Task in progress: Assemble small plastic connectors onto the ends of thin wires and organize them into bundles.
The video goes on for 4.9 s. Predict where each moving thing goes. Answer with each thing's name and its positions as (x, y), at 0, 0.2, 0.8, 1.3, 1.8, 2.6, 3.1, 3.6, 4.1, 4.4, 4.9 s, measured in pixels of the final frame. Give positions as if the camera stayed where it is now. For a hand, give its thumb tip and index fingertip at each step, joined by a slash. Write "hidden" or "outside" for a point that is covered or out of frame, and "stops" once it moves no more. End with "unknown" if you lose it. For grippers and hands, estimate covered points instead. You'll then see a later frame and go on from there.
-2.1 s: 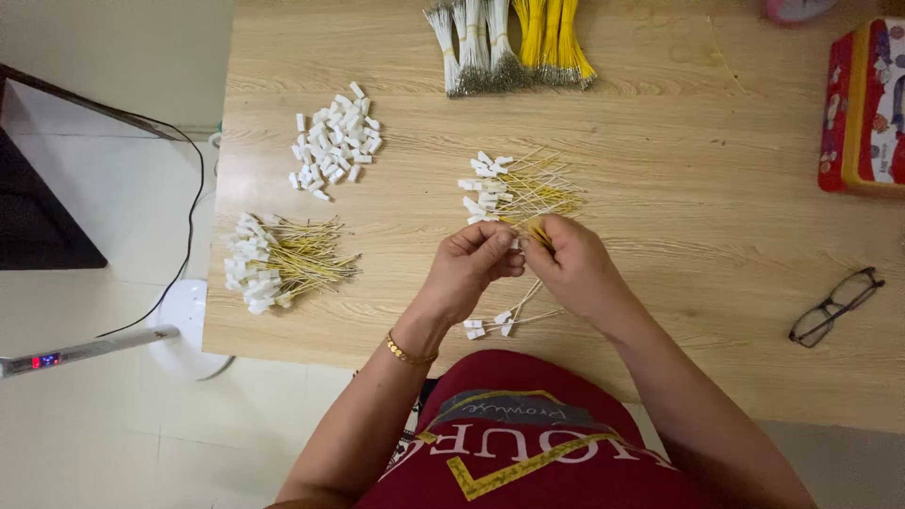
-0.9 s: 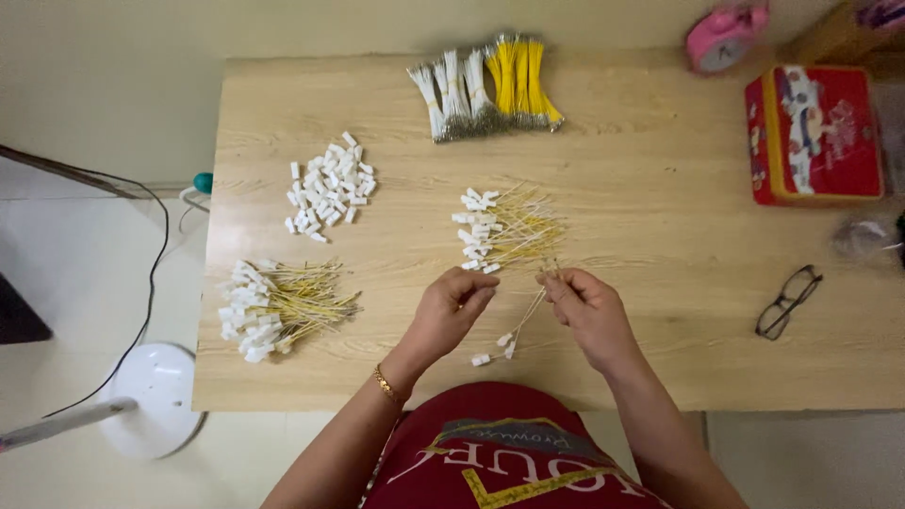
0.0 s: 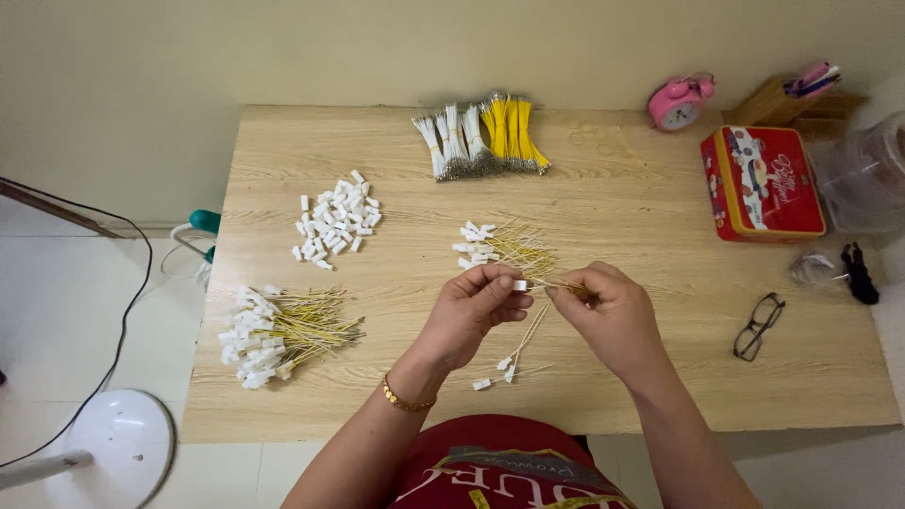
white plastic connector with wire: (519, 286) (521, 288) (531, 293) (527, 291) (517, 284) (490, 286) (490, 286) hidden hidden hidden hidden
white plastic connector with wire: (503, 363) (503, 363) (503, 363) (503, 363) (503, 363) (506, 349) hidden hidden hidden hidden (520, 291)
small bunch of yellow wires: (571, 288) (568, 293) (577, 296) (564, 288) (540, 280) (589, 299) (566, 300) (565, 311) (560, 300) (559, 298) (564, 293)
left hand: (507, 276)/(517, 272) (510, 279)/(519, 275) (520, 281)/(529, 279) (518, 280)/(524, 279) (507, 277)/(509, 276) (503, 363)/(497, 343) (513, 314)/(519, 305) (524, 302)/(525, 302) (519, 295)/(522, 295) (523, 296)/(525, 297) (515, 285)/(520, 282)
right hand: (556, 296)/(555, 294) (550, 302)/(554, 303) (558, 307)/(558, 304) (548, 291)/(545, 296) (537, 283)/(537, 290) (578, 301)/(579, 302) (550, 308)/(548, 304) (545, 314)/(543, 311) (541, 304)/(538, 298) (540, 302)/(539, 295) (547, 300)/(545, 300)

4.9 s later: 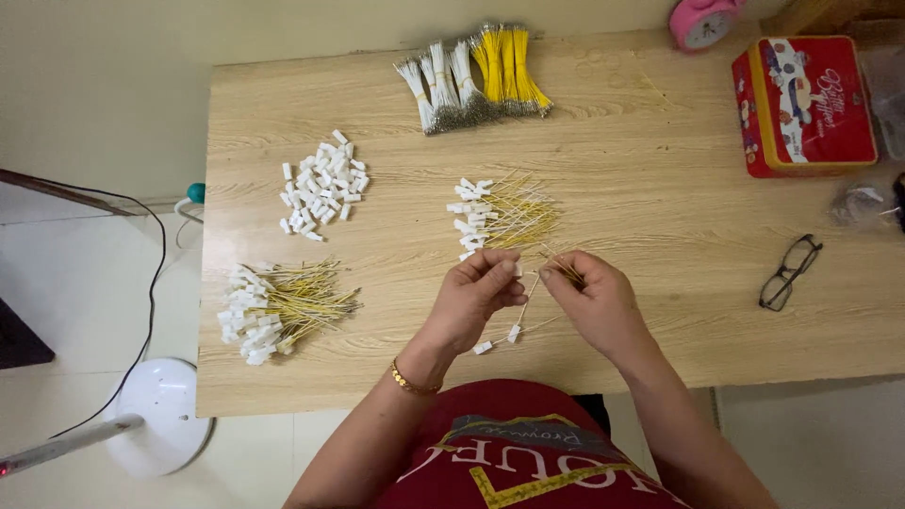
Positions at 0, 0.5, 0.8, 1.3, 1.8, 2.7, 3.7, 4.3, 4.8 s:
white plastic connector with wire: (515, 270) (520, 274) (521, 274) (506, 266) (492, 259) hidden hidden hidden hidden
white plastic connector with wire: (484, 346) (484, 346) (484, 346) (484, 346) (486, 350) (515, 273) (515, 277) (512, 272) (502, 267)
left hand: (510, 262)/(516, 257) (510, 263)/(515, 263) (511, 265)/(513, 264) (503, 245)/(503, 245) (494, 355)/(481, 329) (500, 269)/(512, 261) (509, 284)/(515, 269) (509, 276)/(515, 259) (489, 251)/(488, 218)
right hand: (546, 278)/(544, 278) (544, 280)/(539, 282) (534, 277)/(536, 284) (556, 247)/(552, 255) (564, 285)/(564, 283) (548, 279)/(543, 281) (545, 279)/(544, 285) (534, 274)/(535, 283) (581, 238)/(574, 221)

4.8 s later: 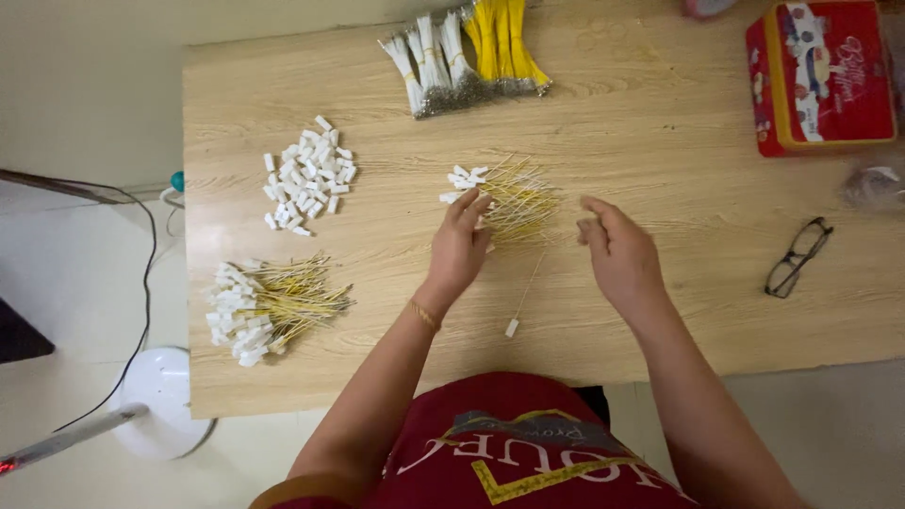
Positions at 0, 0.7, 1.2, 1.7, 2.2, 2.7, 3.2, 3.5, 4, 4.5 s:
white plastic connector with wire: (512, 328) (508, 278) (504, 267) (510, 269) (513, 271) (511, 266) (502, 271) hidden hidden hidden
bunch of yellow and white wires with connectors: (503, 201) (503, 201) (503, 201) (503, 201) (503, 201) (503, 201) (503, 201) (503, 201) (485, 223) (501, 231)
left hand: (493, 234)/(491, 200) (509, 291)/(508, 272) (497, 265)/(502, 249) (497, 252)/(504, 255) (497, 254)/(506, 260) (500, 254)/(500, 256) (495, 263)/(496, 268) (494, 258)/(489, 257) (462, 216)/(431, 191) (486, 230)/(461, 194)
right hand: (589, 222)/(581, 204) (544, 279)/(543, 274) (545, 273)/(547, 275) (539, 272)/(543, 276) (537, 271)/(543, 276) (532, 273)/(533, 270) (524, 273)/(527, 279) (514, 254)/(512, 252) (494, 209)/(492, 184) (526, 281)/(526, 212)

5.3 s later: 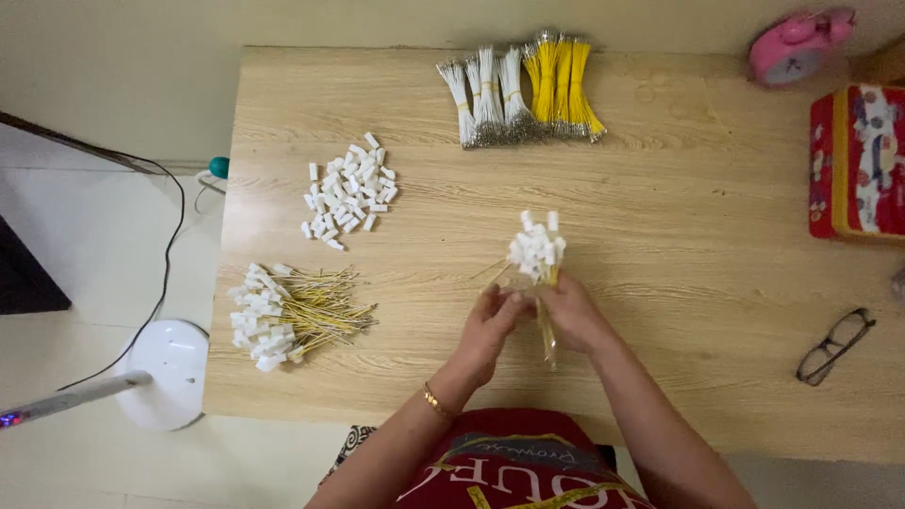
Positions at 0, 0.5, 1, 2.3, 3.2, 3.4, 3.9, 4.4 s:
bunch of yellow and white wires with connectors: (540, 276) (559, 277) (588, 277) (311, 340) (287, 302) stops
pile of loose white plastic connectors: (351, 191) (351, 191) (351, 191) (351, 191) (344, 192) (357, 190) (381, 183) (401, 191)
left hand: (526, 290)/(498, 280) (542, 276)/(531, 256) (537, 256)/(526, 255) (353, 344)/(357, 314) (332, 312)/(332, 279) (337, 322)/(334, 282) (352, 371)/(330, 278) (340, 327)/(341, 287)
right hand: (534, 290)/(528, 287) (555, 297)/(553, 286) (577, 281)/(576, 282) (383, 361)/(367, 325) (350, 248)/(349, 232) (322, 262)/(317, 239) (371, 255)/(359, 234) (316, 206)/(320, 184)

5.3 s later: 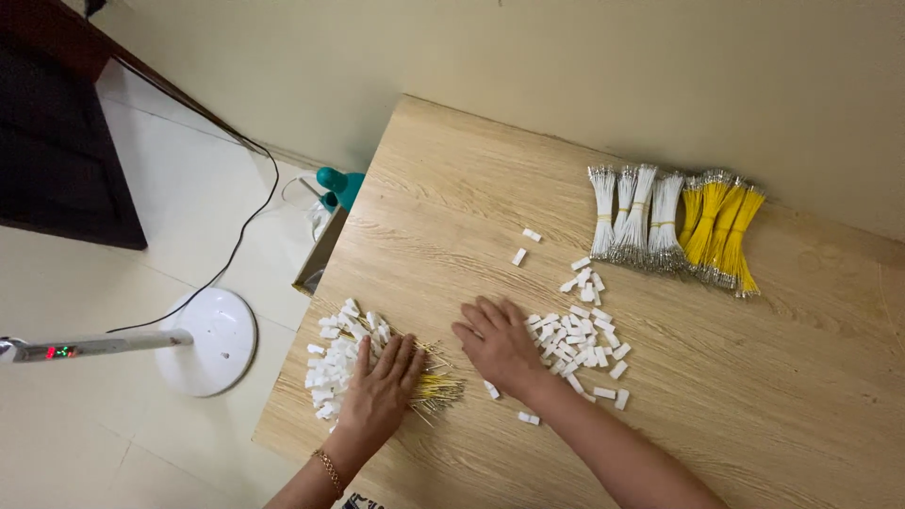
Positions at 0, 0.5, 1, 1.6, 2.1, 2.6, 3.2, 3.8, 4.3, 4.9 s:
pile of loose white plastic connectors: (571, 339) (576, 350) (586, 373) (591, 375) (608, 370) stops
bundle of white wires: (638, 211) (638, 211) (638, 211) (638, 211) (656, 201) (681, 198) (747, 418) outside outside outside
left hand: (408, 393)/(421, 348) (391, 391)/(415, 335) (397, 371)/(407, 350) (378, 384)/(399, 351) (389, 404)/(409, 341) (461, 389)/(449, 322) (725, 417)/(732, 381) outside outside outside/(796, 479)
right hand: (463, 344)/(457, 324) (511, 277)/(511, 248) (555, 324)/(555, 301) (578, 306)/(582, 284) (636, 214)/(660, 210) (677, 228)/(674, 224) (774, 441)/(771, 429) outside outside outside

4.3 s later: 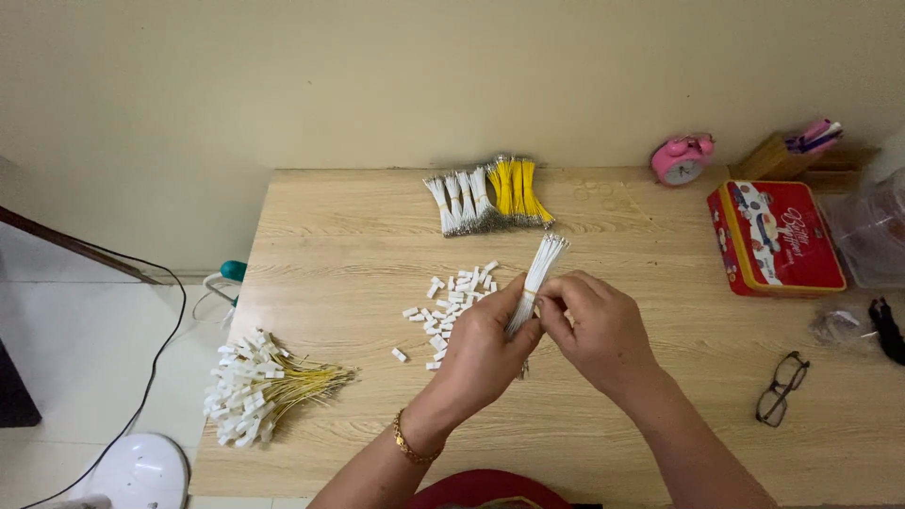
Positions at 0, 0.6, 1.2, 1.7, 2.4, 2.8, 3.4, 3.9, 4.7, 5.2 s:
bundle of white wires: (526, 301) (506, 278) (503, 325) (502, 303) (488, 329) (487, 303) (506, 332) (491, 303) (536, 361) (565, 363)
left hand: (549, 331)/(532, 276) (515, 298)/(506, 258) (501, 346)/(512, 312) (498, 312)/(504, 275) (485, 346)/(495, 292) (486, 308)/(492, 277) (498, 348)/(518, 317) (485, 306)/(495, 274) (529, 374)/(552, 351) (569, 366)/(580, 351)
right hand: (542, 300)/(546, 301) (547, 308)/(549, 314) (580, 262)/(567, 262) (520, 306)/(520, 305) (542, 286)/(535, 282) (512, 304)/(509, 299) (542, 272)/(544, 272) (517, 300)/(513, 294) (599, 266)/(597, 267) (614, 239)/(614, 241)

